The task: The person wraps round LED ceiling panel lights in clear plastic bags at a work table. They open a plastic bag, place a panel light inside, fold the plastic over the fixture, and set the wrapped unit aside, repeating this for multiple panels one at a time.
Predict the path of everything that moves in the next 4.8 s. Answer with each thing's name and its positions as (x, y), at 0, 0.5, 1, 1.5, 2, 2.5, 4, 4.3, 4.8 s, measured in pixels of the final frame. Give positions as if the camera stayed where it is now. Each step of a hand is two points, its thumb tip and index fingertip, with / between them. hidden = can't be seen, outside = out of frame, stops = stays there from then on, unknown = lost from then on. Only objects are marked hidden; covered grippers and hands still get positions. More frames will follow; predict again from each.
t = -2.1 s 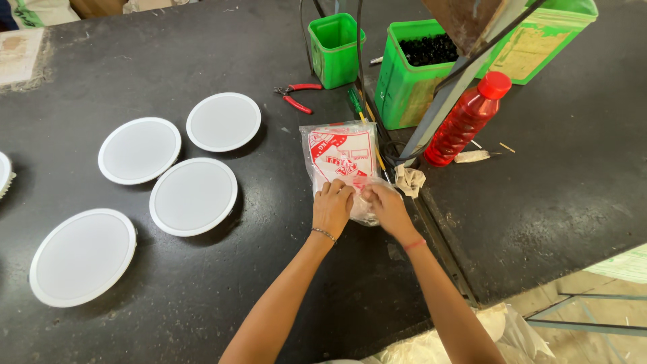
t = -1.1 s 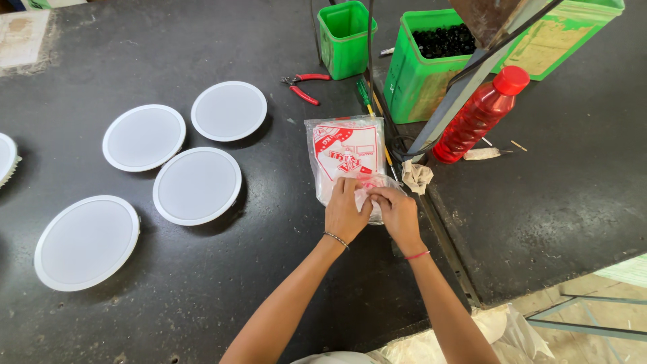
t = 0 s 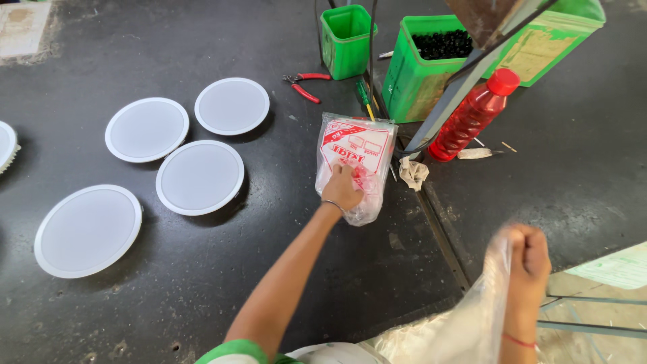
round white LED panel light: (88, 231) (88, 231) (88, 231) (88, 231) (88, 231) (88, 231) (252, 274) (245, 274) (178, 308)
clear plastic bag: (467, 308) (333, 272) (186, 341) (146, 335) outside outside (104, 301) (123, 331) (73, 336)
left hand: (361, 185)/(354, 167) (272, 222)/(274, 213) (177, 258)/(166, 244) (42, 299)/(59, 303) outside outside (181, 328)/(167, 283) (198, 328)/(185, 287) (159, 351)/(158, 298)
right hand: (498, 234)/(495, 238) (314, 233)/(320, 214) (199, 249)/(198, 240) (172, 236)/(179, 244) (68, 275)/(89, 283) outside (275, 238)/(267, 240) (272, 249)/(267, 250) (207, 293)/(201, 286)

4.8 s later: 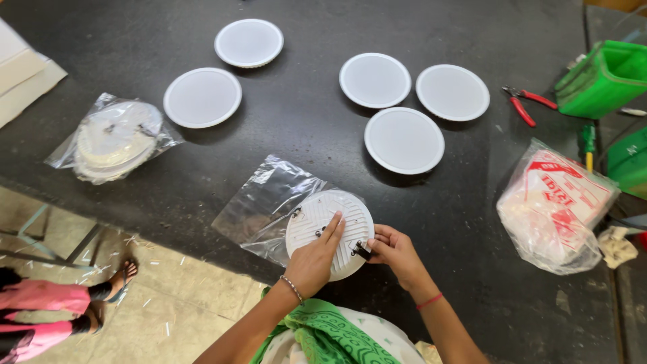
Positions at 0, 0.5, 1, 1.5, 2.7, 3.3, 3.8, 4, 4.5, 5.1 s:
round white LED panel light: (330, 235) (295, 219) (268, 202) (271, 196) (340, 278) (351, 283) (337, 284) (339, 283) (337, 275) (116, 101)
clear plastic bag: (278, 210) (274, 207) (261, 203) (264, 202) (336, 265) (350, 277) (335, 279) (337, 278) (329, 270) (127, 98)
left hand: (321, 258)/(340, 219) (307, 265)/(331, 225) (262, 269)/(261, 225) (277, 252)/(279, 230) (323, 225)/(325, 222) (353, 261)/(340, 238) (342, 242)/(337, 230) (335, 244)/(337, 239) (323, 252)/(317, 211) (79, 104)/(90, 101)
right hand: (371, 239)/(363, 229) (335, 222)/(331, 215) (308, 207)/(306, 201) (311, 203)/(310, 197) (350, 248)/(348, 242) (351, 232)/(349, 239) (347, 236)/(349, 245) (349, 237)/(353, 246) (348, 250)/(346, 232) (358, 228)/(350, 227)

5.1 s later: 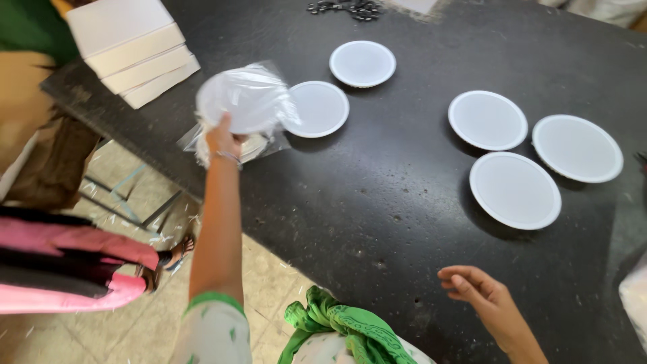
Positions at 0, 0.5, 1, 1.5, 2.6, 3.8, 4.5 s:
round white LED panel light: (241, 101) (255, 85) hidden hidden hidden (267, 93) (267, 93)
round white LED panel light: (315, 109) (315, 109) (371, 137) (437, 171) (420, 165) stops
clear plastic bag: (248, 99) (257, 83) hidden hidden hidden (271, 93) (271, 93)
clear plastic bag: hidden hidden hidden hidden outside (468, 295) (403, 267)
red-printed packet of plastic bags: (636, 298) (636, 298) (636, 298) outside outside outside outside
left hand: (221, 101)/(226, 100) (274, 65)/(268, 74) unknown
right hand: (457, 278)/(444, 273) (453, 307)/(441, 301) (543, 337)/(537, 329) outside outside (504, 257)/(511, 240) (441, 223)/(442, 218)

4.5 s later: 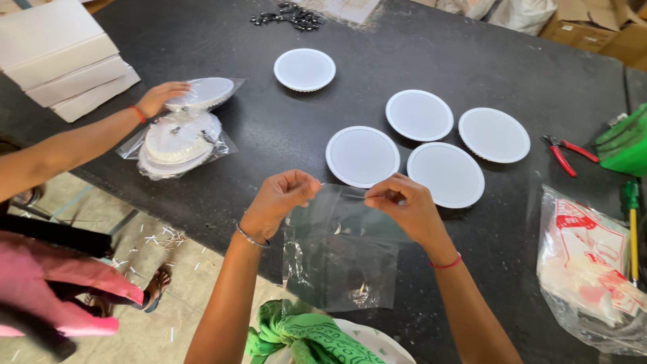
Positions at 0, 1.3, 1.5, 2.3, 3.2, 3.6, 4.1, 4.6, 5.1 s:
round white LED panel light: (362, 157) (362, 157) (362, 157) (425, 207) (383, 252) (337, 246) (304, 217) (299, 214) (349, 256)
clear plastic bag: (340, 246) (243, 82) (232, 117) (299, 193) (314, 234) (293, 219) (303, 217) (299, 218) (349, 236)
left hand: (314, 184)/(315, 184) (204, 129)/(211, 118) (243, 187)/(260, 155) (316, 231)/(329, 196) (356, 278)/(364, 234) (331, 272)/(350, 230) (323, 284)/(348, 245) (303, 264)/(311, 234) (313, 217)/(324, 217)
right hand: (369, 202)/(370, 197) (323, 104)/(293, 79) (333, 160)/(313, 145) (470, 182)/(460, 181) (426, 256)/(415, 250) (378, 251)/(369, 242) (343, 226)/(337, 220) (334, 223)/(329, 217) (426, 203)/(413, 198)

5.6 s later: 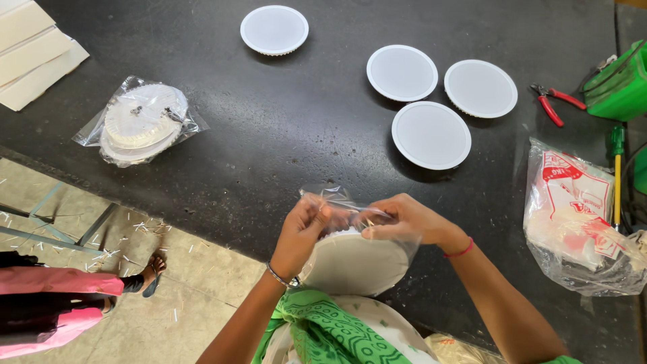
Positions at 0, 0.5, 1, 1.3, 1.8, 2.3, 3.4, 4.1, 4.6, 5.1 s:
round white LED panel light: (355, 263) (359, 267) (351, 268) (352, 268) (356, 252) (281, 149) hidden hidden hidden hidden
round white LED panel light: (274, 30) (274, 30) (274, 30) (274, 30) (274, 30) (274, 30) (280, 39) (343, 145) stops
clear plastic bag: (355, 248) (360, 256) (352, 258) (352, 260) (354, 247) (284, 154) hidden hidden hidden hidden
red-printed packet of plastic bags: (574, 214) (574, 214) (574, 214) (574, 214) (574, 214) (574, 214) (574, 214) (574, 205) (619, 225) (593, 223)
left hand: (328, 207)/(329, 209) (360, 217)/(350, 208) (354, 226)/(341, 196) (349, 227)/(351, 221) (344, 232)/(333, 201) (242, 138)/(248, 142) (285, 42)/(284, 36) (336, 191)/(341, 195) (583, 282)/(589, 270) (537, 254)/(564, 247)
right hand: (368, 235)/(357, 224) (363, 214)/(359, 225) (359, 218)/(358, 230) (360, 217)/(356, 229) (364, 223)/(360, 214) (381, 205)/(373, 198) (455, 286)/(447, 281) (554, 235)/(559, 232) (576, 234)/(575, 226) (543, 261)/(549, 257)

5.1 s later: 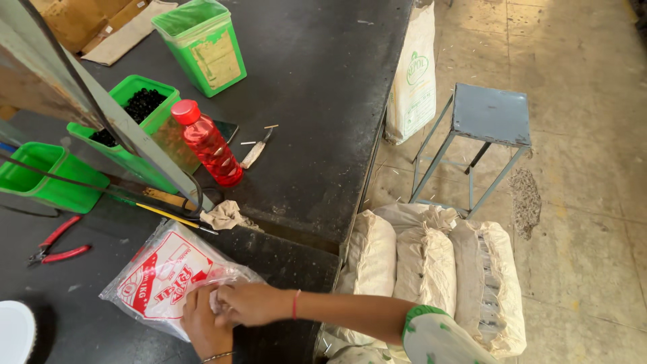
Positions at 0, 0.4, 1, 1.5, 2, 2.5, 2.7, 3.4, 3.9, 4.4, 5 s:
clear plastic bag: hidden hidden (330, 291) outside outside outside outside outside outside outside outside
red-printed packet of plastic bags: (177, 281) (181, 274) (187, 266) stops
left hand: (222, 305)/(214, 284) (237, 287)/(227, 272) (238, 265)/(226, 256) outside outside outside outside outside outside outside outside
right hand: (220, 319)/(221, 303) (241, 288)/(234, 285) (338, 205)/(340, 204) (173, 349)/(166, 332) outside outside outside outside outside outside outside

